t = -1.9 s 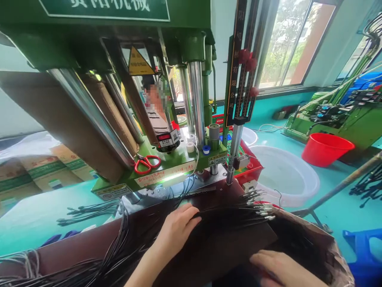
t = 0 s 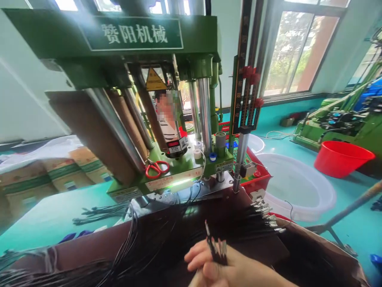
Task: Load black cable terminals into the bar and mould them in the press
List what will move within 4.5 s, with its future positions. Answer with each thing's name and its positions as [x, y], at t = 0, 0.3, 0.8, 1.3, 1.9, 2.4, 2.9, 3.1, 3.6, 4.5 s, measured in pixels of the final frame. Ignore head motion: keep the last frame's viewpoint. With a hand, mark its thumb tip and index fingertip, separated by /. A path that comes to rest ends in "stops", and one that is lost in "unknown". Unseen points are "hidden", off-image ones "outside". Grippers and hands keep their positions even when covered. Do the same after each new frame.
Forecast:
slotted metal terminal bar: [204, 199] [204, 199] [204, 199] [207, 210] [229, 217] [226, 216] [227, 217] [225, 218] [223, 219] [219, 223]
bunch of black cables with metal terminals: [217, 252] [224, 240] [215, 234] [196, 236] [224, 242] [223, 243] [217, 237] [218, 238] [209, 233] [211, 237]
left hand: [221, 255]/[227, 252] [225, 248]/[233, 264] [216, 230]/[222, 240] [200, 232]/[204, 239] [237, 241]/[229, 250] [237, 244]/[230, 253] [224, 233]/[222, 240] [229, 237]/[226, 243] [214, 226]/[217, 235] [221, 230]/[219, 240]
right hand: [210, 260]/[194, 260] [213, 206]/[198, 205] [207, 213]/[198, 210] [222, 216]/[216, 215] [239, 226]/[231, 225] [238, 237]/[231, 227] [238, 230]/[233, 220] [236, 231]/[229, 222] [234, 233]/[228, 223] [232, 240]/[227, 226]

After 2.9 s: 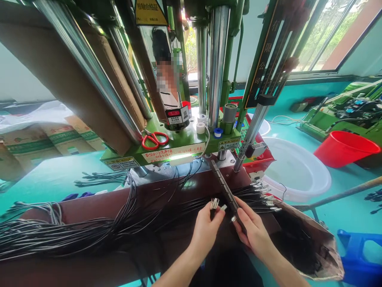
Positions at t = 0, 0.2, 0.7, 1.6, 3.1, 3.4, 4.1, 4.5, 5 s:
slotted metal terminal bar: [227, 194] [224, 194] [223, 195] [218, 198] [215, 202] [219, 201] [214, 205] [217, 202] [213, 208]
bunch of black cables with metal terminals: [215, 210] [216, 211] [207, 206] [210, 209] [212, 217] [216, 217] [212, 221] [216, 221] [214, 225]
left hand: [223, 208]/[220, 214] [226, 212]/[223, 216] [213, 201]/[215, 208] [220, 205]/[216, 213] [211, 205]/[206, 211] [194, 197]/[194, 204] [204, 198]/[201, 207] [195, 197]/[195, 218] [197, 201]/[192, 223]
right hand: [237, 206]/[232, 197] [235, 208]/[227, 198] [233, 209]/[227, 199] [230, 215]/[225, 201] [229, 218]/[222, 205] [234, 215]/[227, 203] [230, 224]/[220, 207] [236, 216]/[226, 206] [233, 223]/[223, 211]

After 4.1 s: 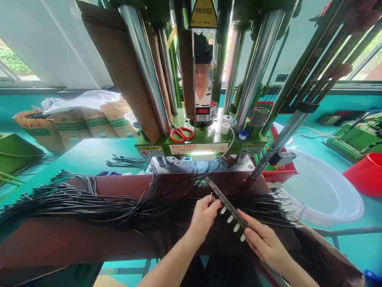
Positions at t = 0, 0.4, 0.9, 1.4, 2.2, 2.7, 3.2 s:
slotted metal terminal bar: [229, 207] [233, 204] [230, 205] [228, 212] [213, 184] [214, 180] [214, 180]
bunch of black cables with metal terminals: [226, 222] [231, 223] [229, 226] [227, 233] [213, 194] stops
left hand: [223, 198]/[219, 206] [215, 195]/[213, 215] [217, 200]/[210, 219] [216, 204]/[208, 220] [181, 191]/[178, 197] [182, 175]/[182, 177] [182, 176]/[183, 179]
right hand: [247, 230]/[236, 211] [253, 223]/[241, 211] [251, 229]/[239, 215] [248, 232]/[234, 217] [229, 184]/[225, 182] [228, 172]/[226, 175] [227, 172]/[225, 176]

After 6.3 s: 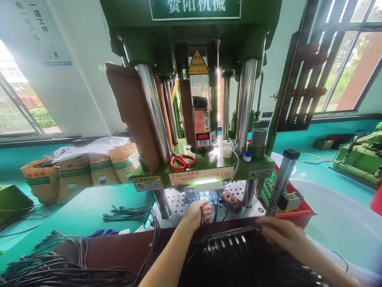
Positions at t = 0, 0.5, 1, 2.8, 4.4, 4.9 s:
slotted metal terminal bar: [230, 233] [230, 233] [230, 233] [218, 240] [204, 189] [204, 192]
bunch of black cables with metal terminals: [227, 251] [227, 251] [227, 251] [225, 258] [211, 205] [211, 209]
bunch of black cables with moulded plugs: [210, 212] [207, 212] [212, 216] [145, 220] [141, 212] [141, 212]
slotted metal terminal bar: [203, 194] hidden hidden [214, 217] stops
left hand: [206, 200]/[207, 203] [203, 200]/[203, 201] [213, 211]/[220, 214] [154, 215]/[149, 225] [214, 194]/[217, 199] [202, 196]/[201, 193]

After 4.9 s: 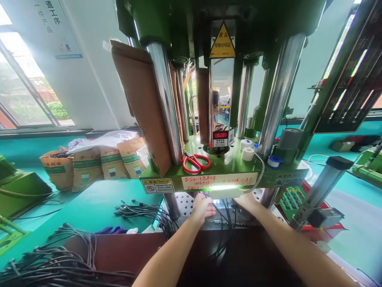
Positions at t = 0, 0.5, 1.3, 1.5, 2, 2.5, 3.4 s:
left hand: [213, 199]/[212, 196] [203, 198]/[204, 195] [210, 195]/[212, 192] [221, 193]/[219, 190] [219, 193]/[221, 196] [221, 193]/[221, 190] [212, 198]/[212, 191]
right hand: [228, 188]/[229, 186] [229, 194]/[231, 194] [222, 191]/[224, 189] [221, 189]/[222, 188] [215, 191]/[217, 189] [220, 191]/[220, 191] [226, 194]/[226, 197]

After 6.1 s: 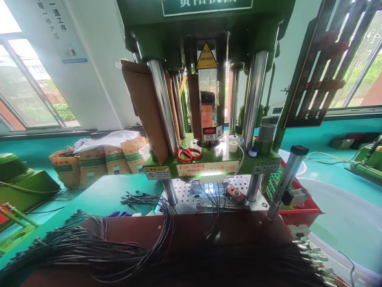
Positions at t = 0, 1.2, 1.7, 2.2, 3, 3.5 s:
bunch of black cables with metal terminals: hidden hidden hidden hidden [258, 234] [297, 260]

